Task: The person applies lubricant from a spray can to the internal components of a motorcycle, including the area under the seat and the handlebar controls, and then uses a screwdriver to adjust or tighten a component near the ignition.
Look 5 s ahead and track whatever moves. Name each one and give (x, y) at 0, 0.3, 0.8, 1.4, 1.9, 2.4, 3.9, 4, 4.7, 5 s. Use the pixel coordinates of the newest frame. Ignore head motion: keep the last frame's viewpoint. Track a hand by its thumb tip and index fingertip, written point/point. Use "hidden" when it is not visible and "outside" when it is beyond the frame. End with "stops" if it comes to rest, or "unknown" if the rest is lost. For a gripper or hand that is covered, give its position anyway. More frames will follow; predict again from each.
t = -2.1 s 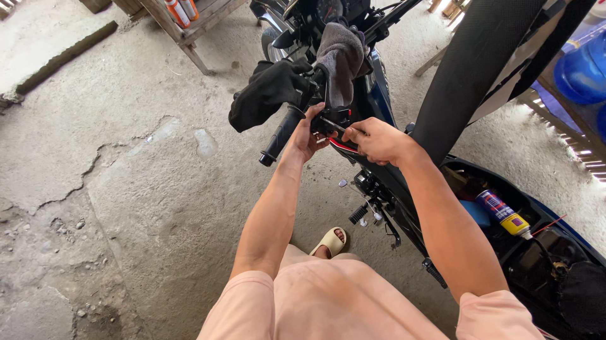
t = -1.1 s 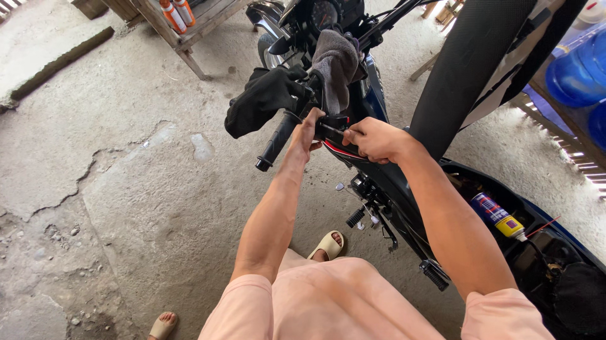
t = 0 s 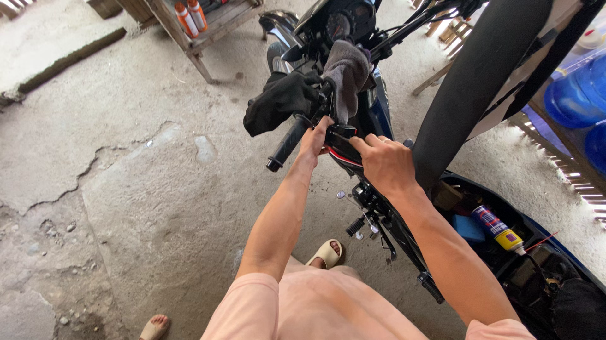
yellow and black screwdriver: (351, 141) (359, 145) (361, 144) (361, 147) (362, 148) (362, 146) (350, 142) (352, 139) (352, 132) (351, 127)
left hand: (330, 120)/(333, 129) (330, 118)/(331, 128) (332, 117)/(333, 127) (334, 120)/(332, 131) (336, 120)/(330, 130) (336, 121)/(334, 130) (319, 111)/(332, 124) stops
right hand: (363, 152)/(356, 141) (359, 148)/(374, 152) (359, 150)/(379, 152) (358, 151)/(376, 157) (361, 159)/(372, 149) (367, 155)/(370, 146) (355, 143)/(366, 141) (355, 144)/(363, 139) (355, 134)/(367, 117) (357, 128)/(369, 109)

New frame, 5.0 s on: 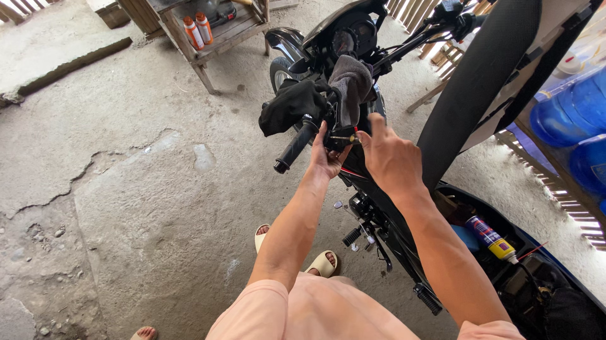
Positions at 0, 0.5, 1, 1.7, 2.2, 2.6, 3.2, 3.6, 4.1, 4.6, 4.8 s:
yellow and black screwdriver: (356, 138) (361, 137) (373, 136) (366, 172) (361, 191) (347, 182) (355, 181) (355, 185) (356, 188) stops
black switch housing with red button: (341, 136) (344, 137) (342, 138) (350, 135) (343, 146) (335, 148) (331, 141) (330, 145) (336, 146) stops
left hand: (323, 122)/(340, 134) (325, 122)/(342, 135) (323, 124)/(343, 133) (329, 124)/(348, 133) (322, 129)/(348, 138) (326, 138)/(339, 140) (336, 151)/(337, 142) (321, 149)/(329, 135) (339, 156)/(341, 146) stops
right hand: (361, 139)/(373, 121) (358, 138)/(371, 119) (386, 125)/(396, 111) (347, 147)/(345, 136) (369, 135)/(365, 144) (358, 134)/(352, 141) (354, 135)/(352, 138) (353, 138)/(350, 141) (353, 151)/(355, 154) (362, 148)/(360, 152) (360, 152)/(358, 155)

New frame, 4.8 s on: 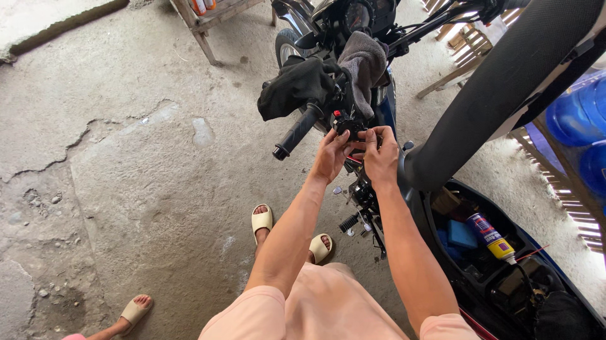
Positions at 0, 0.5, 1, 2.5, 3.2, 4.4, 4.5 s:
yellow and black screwdriver: (361, 170) (356, 172) (364, 175) (342, 199) (363, 302) outside outside
small black plastic switch part: hidden hidden (354, 152) (351, 170) (378, 269) outside outside
left hand: (346, 132)/(351, 126) (341, 134)/(345, 124) (338, 137)/(341, 122) (346, 166)/(351, 165) (376, 264)/(377, 265) outside outside
right hand: (370, 129)/(368, 133) (375, 134)/(370, 137) (383, 147)/(377, 149) (364, 174)/(361, 173) (386, 277)/(385, 278) outside outside

